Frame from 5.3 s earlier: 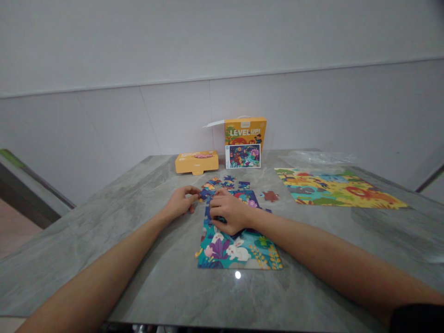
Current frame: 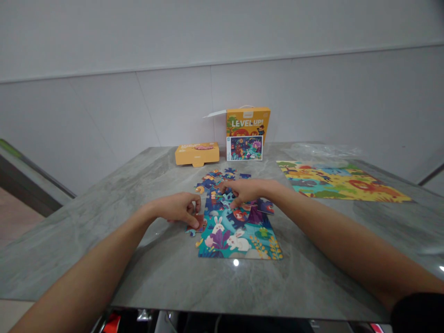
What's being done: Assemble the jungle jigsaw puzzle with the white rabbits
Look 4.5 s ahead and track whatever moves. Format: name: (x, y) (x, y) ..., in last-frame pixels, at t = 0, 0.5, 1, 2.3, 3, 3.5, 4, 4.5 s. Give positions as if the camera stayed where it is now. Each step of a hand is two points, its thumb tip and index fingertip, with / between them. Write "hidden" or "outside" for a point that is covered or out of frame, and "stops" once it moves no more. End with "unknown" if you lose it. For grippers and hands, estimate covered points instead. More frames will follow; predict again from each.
brown puzzle piece: (198, 224) (199, 223) (199, 219) (220, 219) stops
teal puzzle piece with yellow flower: (244, 192) (244, 192) (244, 192) (244, 192) (249, 195) (209, 225) (190, 244) (191, 246)
left hand: (199, 228)/(197, 213) (198, 234)/(194, 216) (205, 213)/(203, 211) (204, 193)/(207, 185) (217, 233)/(227, 211) (210, 226)/(211, 219) (194, 241)/(189, 234) (195, 241)/(185, 237)
right hand: (233, 208)/(221, 193) (238, 197)/(233, 193) (236, 200)/(233, 201) (262, 179)/(254, 179) (244, 200)/(246, 189) (221, 219)/(217, 210) (225, 223)/(217, 216) (225, 223)/(217, 217)

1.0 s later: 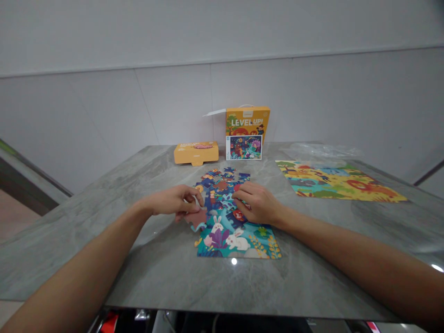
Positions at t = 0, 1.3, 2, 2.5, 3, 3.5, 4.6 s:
brown puzzle piece: (198, 218) (219, 218) stops
teal puzzle piece with yellow flower: (243, 191) (243, 191) (248, 194) (208, 225) (188, 244) stops
left hand: (204, 213)/(202, 211) (203, 192)/(206, 185) (216, 233)/(226, 211) (209, 225)/(210, 218) (193, 241)/(187, 234) (194, 241)/(184, 237) (198, 253)/(180, 244)
right hand: (235, 200)/(232, 201) (261, 178)/(253, 179) (243, 199)/(245, 189) (220, 218)/(216, 209) (224, 223)/(216, 215) (224, 223)/(216, 216) (225, 263)/(215, 257)

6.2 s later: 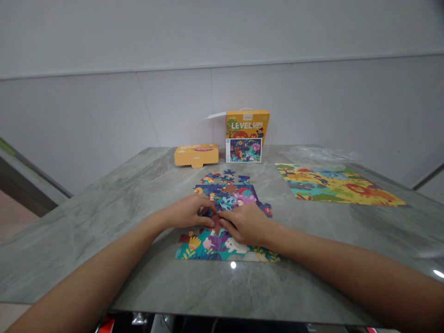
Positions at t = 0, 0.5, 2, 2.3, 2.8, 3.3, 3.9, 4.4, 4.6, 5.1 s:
brown puzzle piece: (216, 222) (212, 216) (223, 228) (227, 222) (230, 221) hidden hidden hidden hidden hidden
puzzle piece with orange squirrel: (209, 179) (209, 179) (190, 181) (186, 186) (176, 190) (183, 203) (192, 224) stops
left hand: (216, 225)/(216, 218) (209, 214)/(202, 211) (188, 184)/(186, 184) (190, 185)/(179, 191) (185, 194)/(173, 194) (194, 199)/(187, 203) (196, 219)/(191, 222) (192, 229)/(192, 216) (196, 233)/(196, 219) (196, 232)/(197, 219)
right hand: (222, 221)/(224, 221) (225, 224)/(230, 227) (228, 227)/(220, 223) (233, 218)/(224, 217) (232, 230)/(218, 231) (231, 227)/(218, 227) stops

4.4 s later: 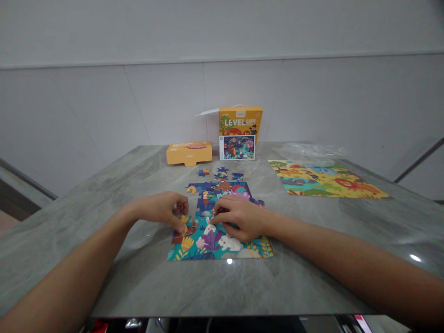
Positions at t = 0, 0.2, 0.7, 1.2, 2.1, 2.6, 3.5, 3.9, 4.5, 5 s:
brown puzzle piece: hidden hidden hidden hidden (219, 214) (216, 213) (212, 206) (210, 211) (212, 225) (211, 224)
left hand: (185, 228)/(185, 216) (189, 232)/(189, 219) (189, 232)/(190, 219) (190, 232)/(190, 219) (217, 229)/(219, 208) (215, 225)/(213, 209) (208, 206)/(208, 205) (208, 214)/(214, 200) (210, 219)/(218, 213) (182, 186)/(188, 186)
right hand: (224, 224)/(210, 225) (224, 224)/(211, 225) (224, 224)/(211, 226) (224, 225)/(210, 226) (218, 221)/(212, 209) (222, 223)/(211, 206) (221, 208)/(213, 196) (226, 198)/(218, 193) (245, 185)/(251, 188) (245, 231)/(243, 210)

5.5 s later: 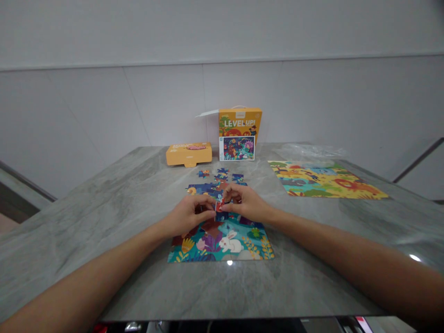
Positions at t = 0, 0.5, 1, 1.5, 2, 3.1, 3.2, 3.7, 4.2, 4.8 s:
blue puzzle piece with orange patch: (203, 174) (203, 174) (203, 174) (203, 173) (202, 169) (187, 190) (187, 194) (185, 208) (187, 209) hidden
dark puzzle piece with red figure: (222, 207) (235, 211) stops
left hand: (216, 214)/(219, 211) (210, 208)/(214, 206) (206, 204)/(209, 196) (180, 186)/(188, 183) (179, 180)/(183, 177) (192, 187)/(187, 188) (190, 194)/(188, 192) (186, 215)/(180, 217) (188, 216)/(175, 215) (205, 217)/(206, 214)
right hand: (221, 208)/(224, 199) (235, 205)/(230, 206) (234, 194)/(232, 193) (204, 177)/(209, 169) (201, 177)/(204, 171) (190, 191)/(191, 182) (190, 195)/(188, 187) (187, 209)/(183, 201) (187, 211)/(185, 199) (246, 198)/(245, 197)

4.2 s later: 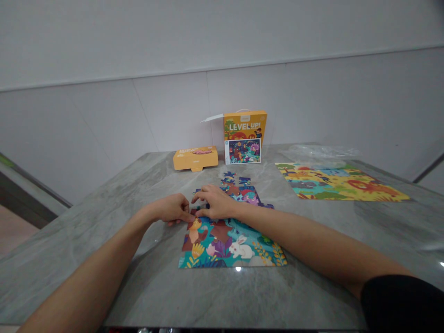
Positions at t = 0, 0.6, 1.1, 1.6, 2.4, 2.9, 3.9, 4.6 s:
dark puzzle piece with red figure: (244, 213) (244, 213) (246, 215) (210, 195) (209, 205) (212, 206) (219, 208) (217, 205)
navy and magenta puzzle piece: (268, 206) (268, 206) hidden hidden (268, 211) (236, 214) (198, 215) hidden
left hand: (197, 221)/(184, 220) (213, 222)/(214, 219) (227, 241)/(229, 221) (212, 195)/(211, 203) (213, 211)/(214, 204) (231, 216)/(226, 221) (203, 207)/(192, 216) (220, 215)/(221, 204)
right hand: (196, 216)/(193, 204) (255, 202)/(253, 201) (245, 223)/(247, 212) (252, 198)/(254, 205) (266, 218)/(270, 208) (239, 213)/(244, 213) (240, 233)/(235, 227) (251, 238)/(238, 246)

